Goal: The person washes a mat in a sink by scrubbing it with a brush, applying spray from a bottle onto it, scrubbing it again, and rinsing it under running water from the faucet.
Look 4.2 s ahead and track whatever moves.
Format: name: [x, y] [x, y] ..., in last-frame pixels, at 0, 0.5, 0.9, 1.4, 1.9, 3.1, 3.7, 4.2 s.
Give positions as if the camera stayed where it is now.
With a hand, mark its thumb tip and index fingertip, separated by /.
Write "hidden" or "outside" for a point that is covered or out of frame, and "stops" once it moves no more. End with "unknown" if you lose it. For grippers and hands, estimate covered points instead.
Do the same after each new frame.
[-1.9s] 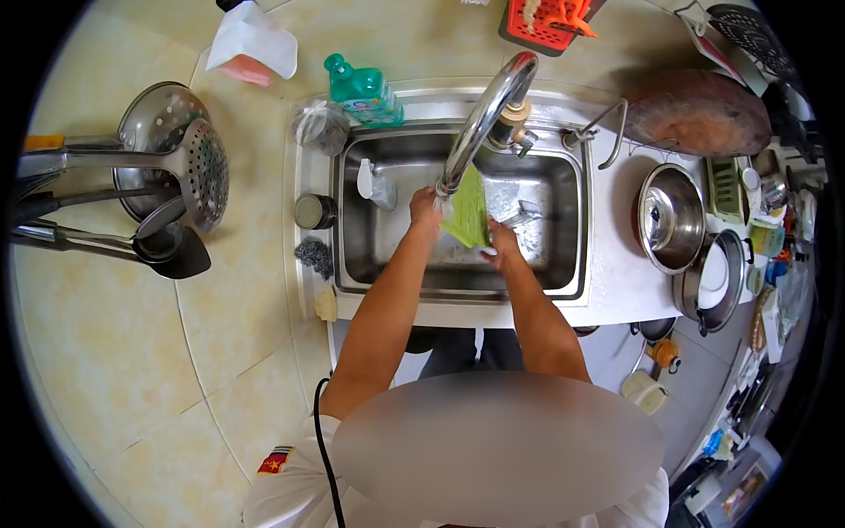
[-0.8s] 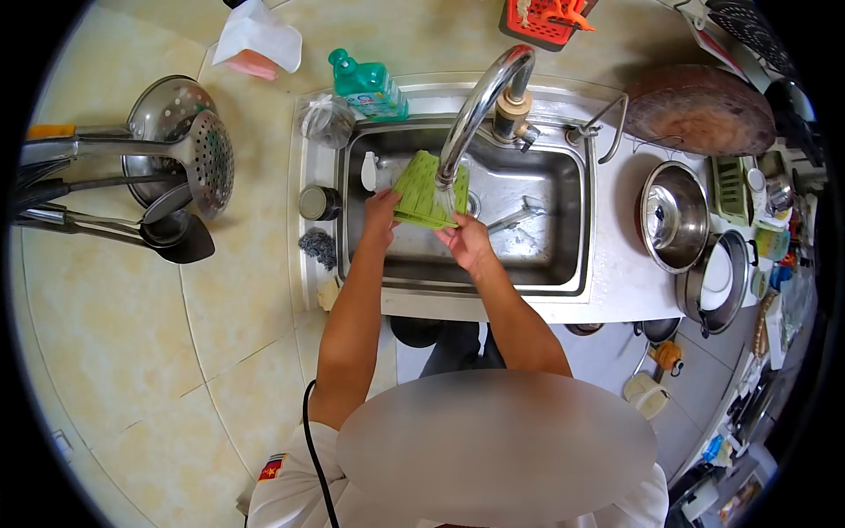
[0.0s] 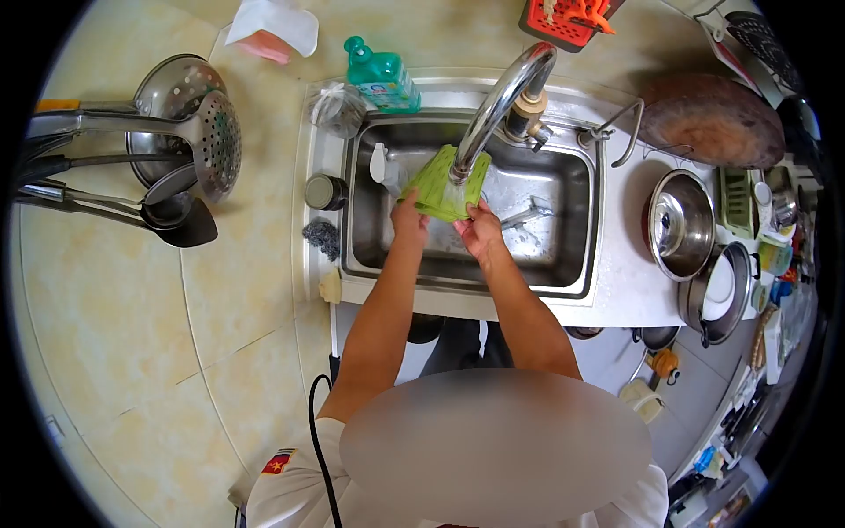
green slotted mat: [446, 185] [480, 187] [471, 182] [458, 180] [469, 196] [475, 201] [482, 187] [469, 190]
grey scrub brush: [526, 214] [526, 214] [526, 214] [526, 214] [516, 219] [487, 199] [487, 209] [519, 206]
left hand: [417, 191]/[417, 190] [452, 202]/[449, 191] [443, 198]/[438, 189] [430, 188]/[427, 182] [435, 197]/[434, 189] [443, 192]/[448, 185] [448, 174]/[453, 169] [427, 178]/[429, 170]
right hand: [468, 204]/[468, 192] [486, 217]/[496, 198] [473, 219]/[478, 198] [460, 212]/[459, 203] [512, 217]/[530, 225] [490, 220]/[497, 199] [488, 238]/[492, 212] [508, 228]/[522, 211]

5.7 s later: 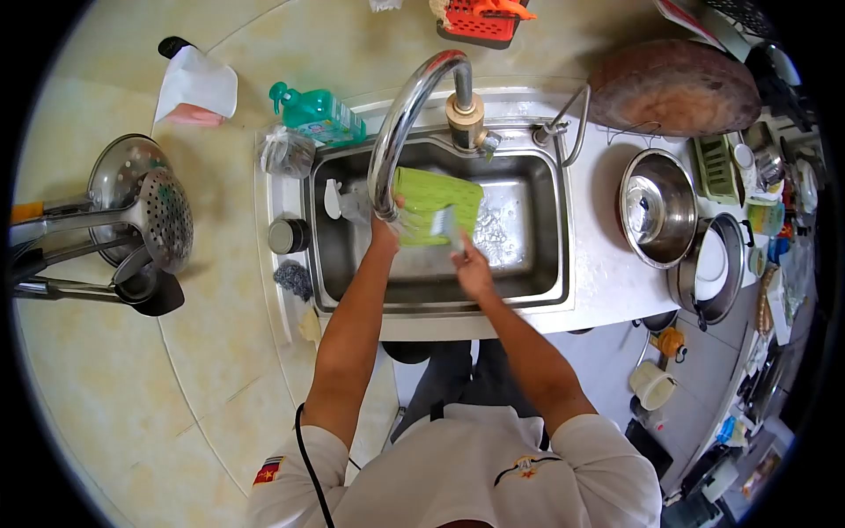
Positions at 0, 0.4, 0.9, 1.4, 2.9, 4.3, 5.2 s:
green slotted mat: [434, 206] [440, 209] [445, 205] [432, 214] [416, 204] [458, 210] [413, 205]
grey scrub brush: [450, 231] [485, 240] [457, 243] [498, 241] [458, 233] [476, 230] [501, 251]
left hand: [401, 195]/[400, 187] [417, 200]/[421, 190] [411, 219]/[413, 209] [418, 230]/[409, 217] [390, 208]/[388, 196] [454, 235]/[452, 211] [405, 223]/[405, 219]
right hand: [453, 257]/[460, 232] [484, 233]/[483, 231] [452, 225]/[451, 224] [490, 239]/[500, 235] [461, 249]/[467, 229] [477, 206]/[467, 208] [483, 257]/[509, 243]

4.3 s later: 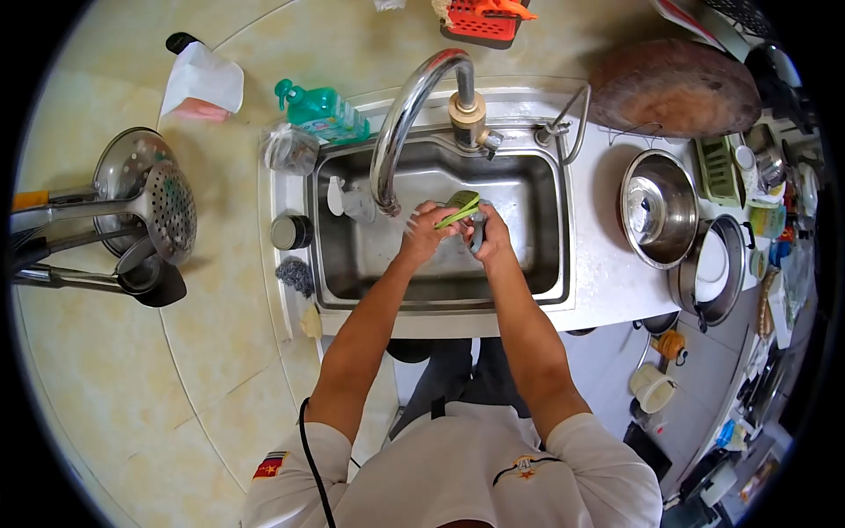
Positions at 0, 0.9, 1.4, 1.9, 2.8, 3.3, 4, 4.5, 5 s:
green slotted mat: [459, 209] [415, 203] [437, 214] [443, 212] [424, 216] [428, 200] [436, 217] [430, 226] [441, 230]
grey scrub brush: [478, 228] [502, 249] [461, 239] [490, 247] [448, 212] [454, 220] [468, 229] [463, 218] [435, 223]
left hand: [455, 232]/[454, 209] [407, 221]/[407, 217] [424, 237]/[414, 229] [420, 223]/[416, 211] [404, 215]/[404, 201] [402, 196]/[400, 191] [404, 225]/[392, 202] [416, 219]/[415, 200] [421, 219]/[418, 197]
right hand: [479, 205]/[469, 206] [484, 255]/[510, 242] [450, 225]/[456, 225] [487, 237]/[502, 238] [448, 223]/[454, 203] [462, 234]/[468, 215] [455, 217]/[461, 218] [465, 217]/[473, 208] [447, 235]/[455, 215]

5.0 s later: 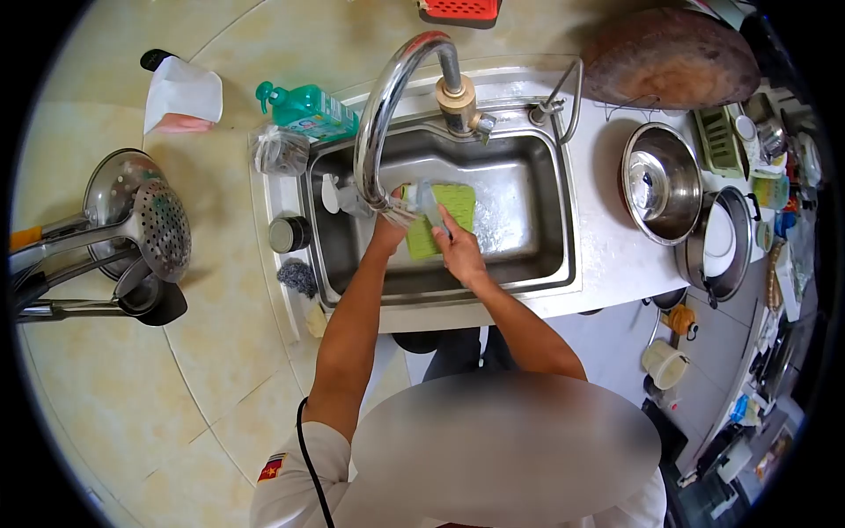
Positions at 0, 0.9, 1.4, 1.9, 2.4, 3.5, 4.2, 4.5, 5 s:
green slotted mat: [440, 219] [418, 202] [411, 214] [414, 206] [436, 234] [416, 243] [430, 244] [432, 242] [429, 237]
grey scrub brush: [433, 213] [501, 222] [514, 237] [493, 234] [480, 207] [438, 229] [450, 209] [479, 199] [456, 230]
left hand: [418, 210]/[414, 187] [374, 188]/[376, 185] [363, 195]/[369, 199] [364, 200]/[368, 201] [398, 246]/[392, 236] [410, 228]/[409, 216] [418, 227]/[418, 215] [412, 231]/[413, 218] [412, 227]/[413, 211]
right hand: [446, 225]/[453, 203] [498, 239]/[508, 220] [512, 247]/[519, 232] [495, 240]/[500, 220] [457, 238]/[482, 204] [449, 244]/[451, 220] [457, 227]/[461, 205] [483, 225]/[487, 203] [473, 256]/[472, 228]

